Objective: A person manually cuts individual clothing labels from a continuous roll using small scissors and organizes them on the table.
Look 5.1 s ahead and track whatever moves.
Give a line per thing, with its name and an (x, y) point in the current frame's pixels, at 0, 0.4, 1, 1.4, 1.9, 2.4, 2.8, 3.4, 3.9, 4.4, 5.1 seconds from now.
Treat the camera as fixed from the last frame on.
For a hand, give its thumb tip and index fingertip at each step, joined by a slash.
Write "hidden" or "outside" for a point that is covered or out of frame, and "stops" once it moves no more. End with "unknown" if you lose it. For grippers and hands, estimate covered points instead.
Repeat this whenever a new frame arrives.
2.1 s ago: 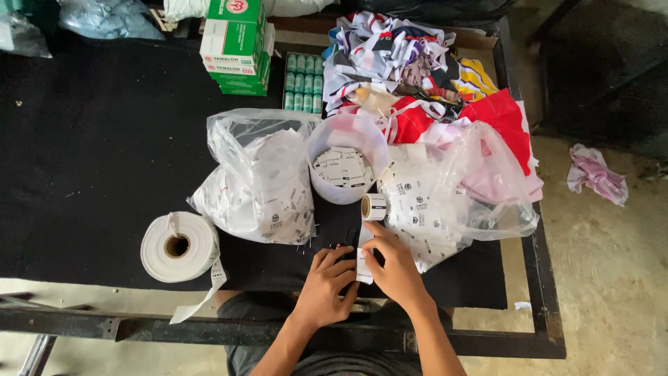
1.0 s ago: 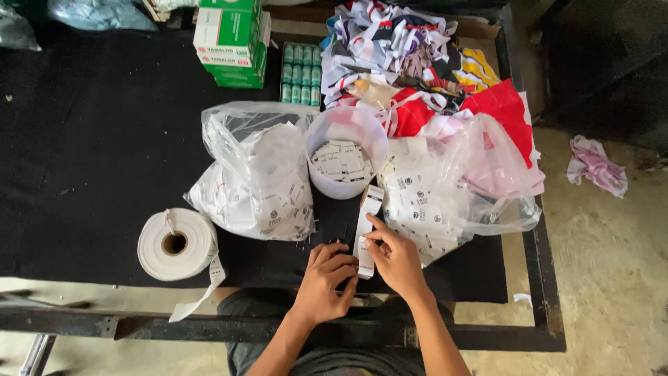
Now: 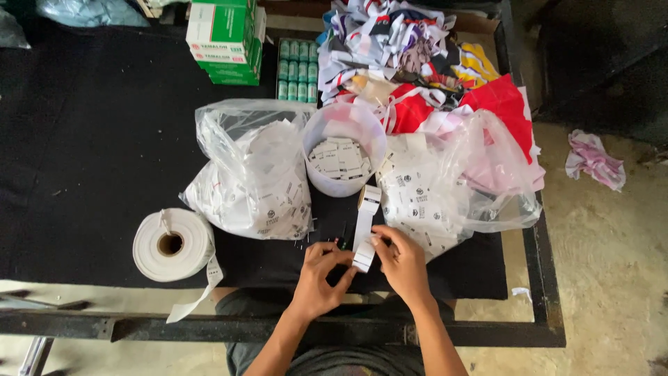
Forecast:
right hand: (373, 241)/(370, 230) (368, 271)/(370, 267) (363, 271)/(358, 262) (364, 268)/(359, 261) (364, 269)/(358, 260) (363, 270)/(358, 259) (364, 268)/(362, 264) stops

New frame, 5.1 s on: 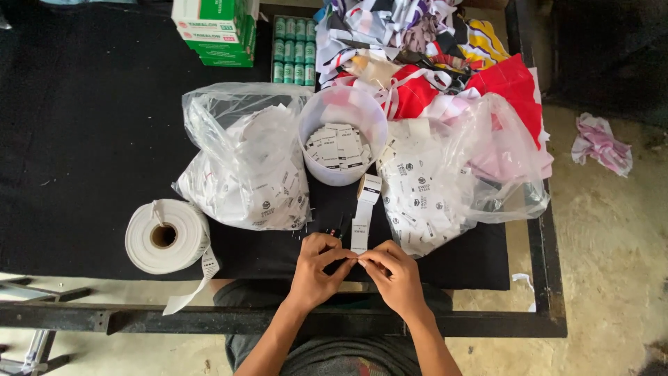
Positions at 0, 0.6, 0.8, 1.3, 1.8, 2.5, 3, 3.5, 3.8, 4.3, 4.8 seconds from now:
left hand: (355, 261)/(355, 254) (354, 260)/(354, 257) (355, 261)/(353, 257) (353, 265)/(353, 264) (356, 263)/(353, 259) (350, 260)/(352, 259) (350, 262)/(351, 261) (349, 260)/(350, 259) (342, 259)/(348, 251) (352, 261)/(354, 259) (356, 271)/(357, 273)
right hand: (363, 261)/(359, 257) (361, 263)/(359, 261) (360, 263)/(358, 262) (361, 265)/(358, 264) (361, 264)/(359, 263) (361, 264)/(359, 263) (360, 265)/(361, 266) (363, 264)/(362, 265) (362, 264)/(361, 266) (370, 253)/(366, 246) (322, 235)/(340, 246)

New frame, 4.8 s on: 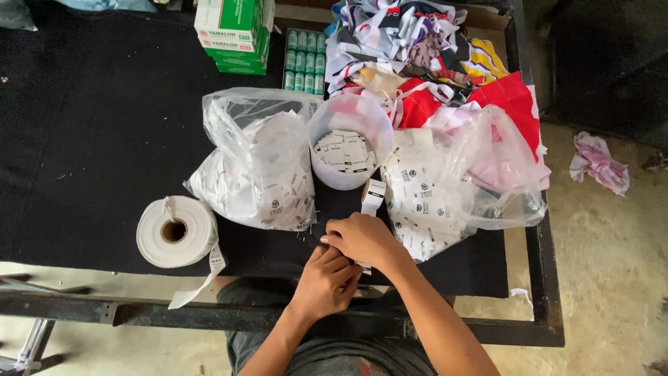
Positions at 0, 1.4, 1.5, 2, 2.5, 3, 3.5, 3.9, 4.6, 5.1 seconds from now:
small roll of white labels with loose strip: (372, 198) (366, 208) stops
small black scissors: hidden (396, 253) (395, 259) (393, 262) (387, 264) (386, 263) (389, 259) (376, 258) (371, 249) (371, 252)
left hand: (358, 271)/(358, 273) (345, 250)/(349, 245) (348, 253)/(351, 245) (356, 259)/(359, 251) (364, 256)/(364, 241) (363, 259)/(363, 243) (359, 256)/(363, 248) (356, 247)/(358, 239) (357, 252)/(360, 244) (357, 252)/(359, 243)
right hand: (325, 236)/(342, 247) (378, 255)/(382, 242) (375, 256)/(377, 253) (370, 258)/(378, 261) (367, 260)/(372, 263) (367, 257)/(368, 257) (373, 256)/(373, 246) (367, 261)/(365, 246) (369, 256)/(363, 252) (368, 257)/(363, 255)

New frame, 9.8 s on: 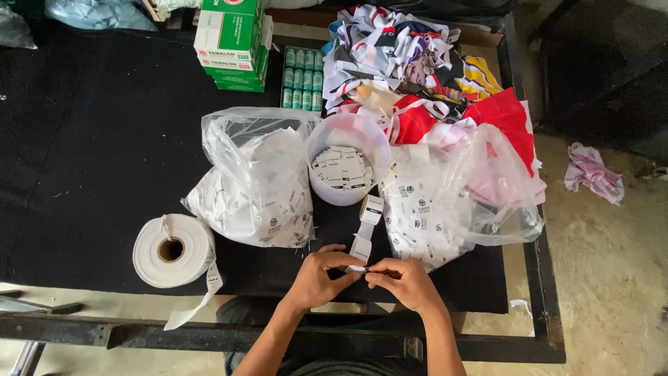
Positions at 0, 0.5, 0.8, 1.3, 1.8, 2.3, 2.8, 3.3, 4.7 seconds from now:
small black scissors: (369, 270) (369, 270) (369, 270) (368, 271) (368, 270) (368, 270) (368, 270) (368, 270) (353, 275)

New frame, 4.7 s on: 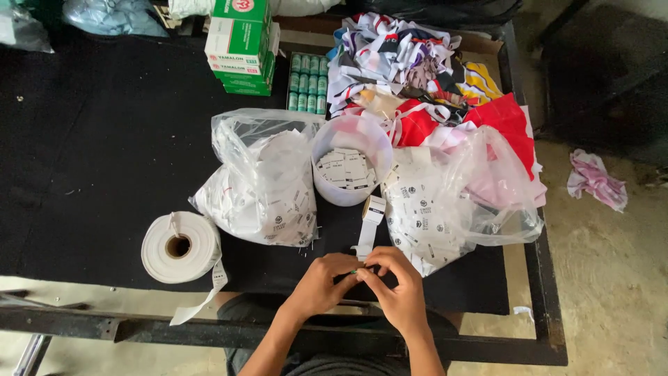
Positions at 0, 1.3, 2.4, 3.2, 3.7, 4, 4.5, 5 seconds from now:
small black scissors: (355, 272) (352, 251) (356, 259) (358, 261) stops
left hand: (365, 277)/(372, 269) (347, 254)/(358, 265) (354, 266)/(357, 253) (355, 268)/(358, 258) (356, 268)/(358, 259) (356, 268)/(357, 262) stops
right hand: (361, 269)/(364, 267) (370, 267)/(365, 259) (371, 269)/(370, 261) (371, 269)/(368, 254) stops

